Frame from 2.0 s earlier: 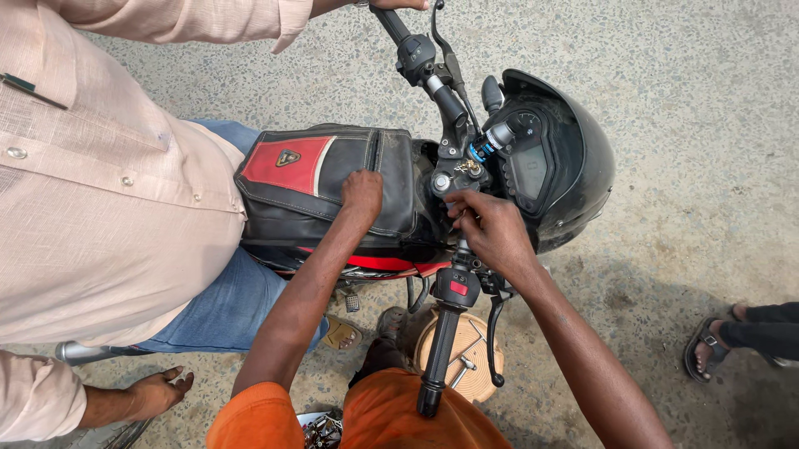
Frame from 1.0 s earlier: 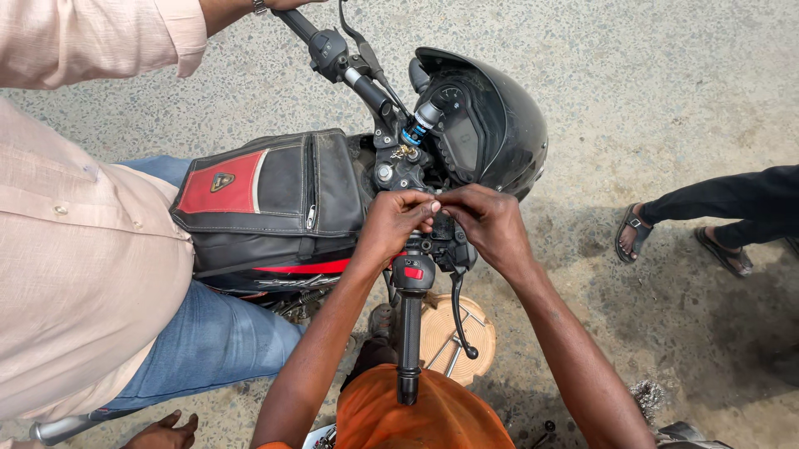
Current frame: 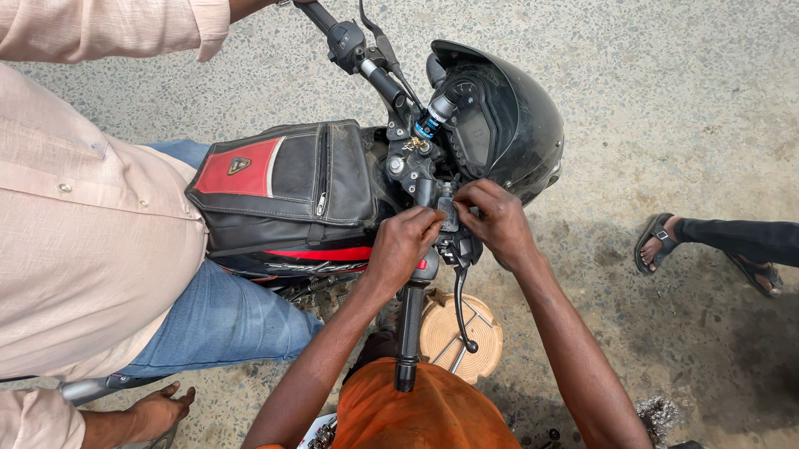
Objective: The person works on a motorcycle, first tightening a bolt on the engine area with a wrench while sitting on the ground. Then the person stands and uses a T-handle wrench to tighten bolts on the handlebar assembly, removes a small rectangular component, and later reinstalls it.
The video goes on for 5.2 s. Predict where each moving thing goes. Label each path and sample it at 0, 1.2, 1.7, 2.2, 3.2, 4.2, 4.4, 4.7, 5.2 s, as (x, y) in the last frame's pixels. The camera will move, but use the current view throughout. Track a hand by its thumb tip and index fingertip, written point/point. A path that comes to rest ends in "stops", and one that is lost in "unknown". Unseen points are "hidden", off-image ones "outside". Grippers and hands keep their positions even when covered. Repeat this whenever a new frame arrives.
steel T-handle wrench: (447, 345) (447, 345) (447, 345) (461, 346) (502, 155) (477, 180) (459, 169) (452, 171) (458, 158)
right hand: (458, 209)/(458, 199) (489, 369)/(490, 368) (466, 350)/(479, 359) (460, 334)/(463, 340) (458, 204)/(474, 193) (436, 216)/(436, 186) (437, 212)/(438, 190) (435, 206)/(438, 181) (434, 201)/(434, 171)

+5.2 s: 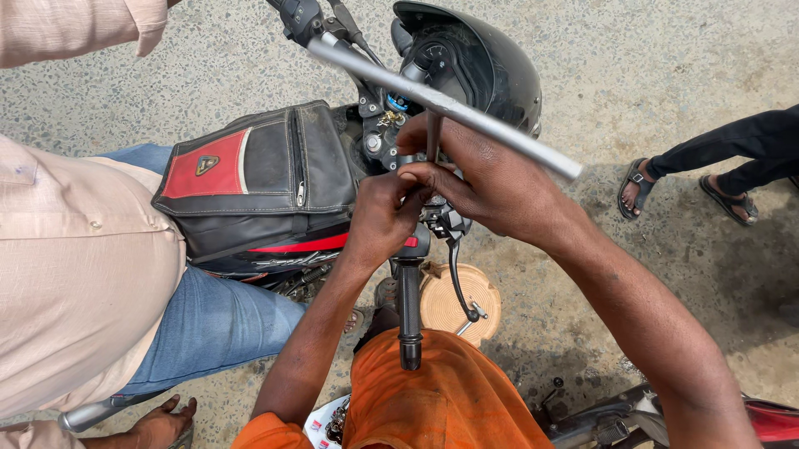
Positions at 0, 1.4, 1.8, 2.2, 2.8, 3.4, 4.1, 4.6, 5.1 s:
steel T-handle wrench: (433, 131) hidden (403, 129) (451, 77) (426, 162) (442, 128) (467, 95) (457, 87) (457, 84)
left hand: (433, 191)/(434, 179) (421, 194)/(427, 187) (418, 200)/(420, 195) (418, 203)/(422, 192) (421, 218)/(422, 207) (430, 186)/(441, 168) (445, 172)/(454, 155) (471, 134)/(471, 123) (475, 124)/(482, 111)
right hand: (415, 178)/(411, 147) (409, 78)/(383, 52) (450, 118)/(389, 70) (506, 130)/(457, 114) (445, 207)/(436, 196) (487, 88)/(460, 83) (535, 52)/(512, 45) (480, 44)/(456, 12) (529, 9)/outside

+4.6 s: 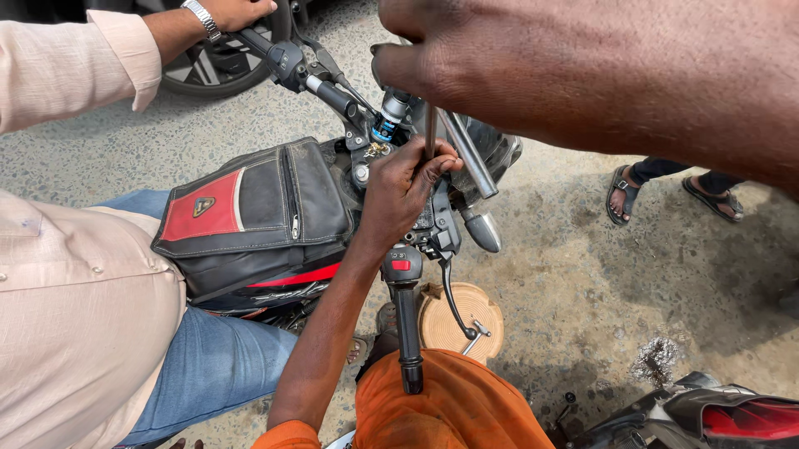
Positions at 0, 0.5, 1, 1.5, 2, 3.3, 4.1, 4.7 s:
steel T-handle wrench: (432, 122) (432, 120) (429, 128) (457, 133) (453, 137) (564, 183) outside outside
left hand: (451, 161)/(450, 151) (453, 153)/(458, 141) (457, 156)/(458, 148) (460, 164)/(461, 164) (452, 177)/(461, 161) (433, 212)/(445, 197) outside (655, 448)/outside
right hand: (444, 89)/(422, 64) (486, 55)/(433, 16) (491, 82)/(444, 68) (464, 77)/(513, 108) unknown

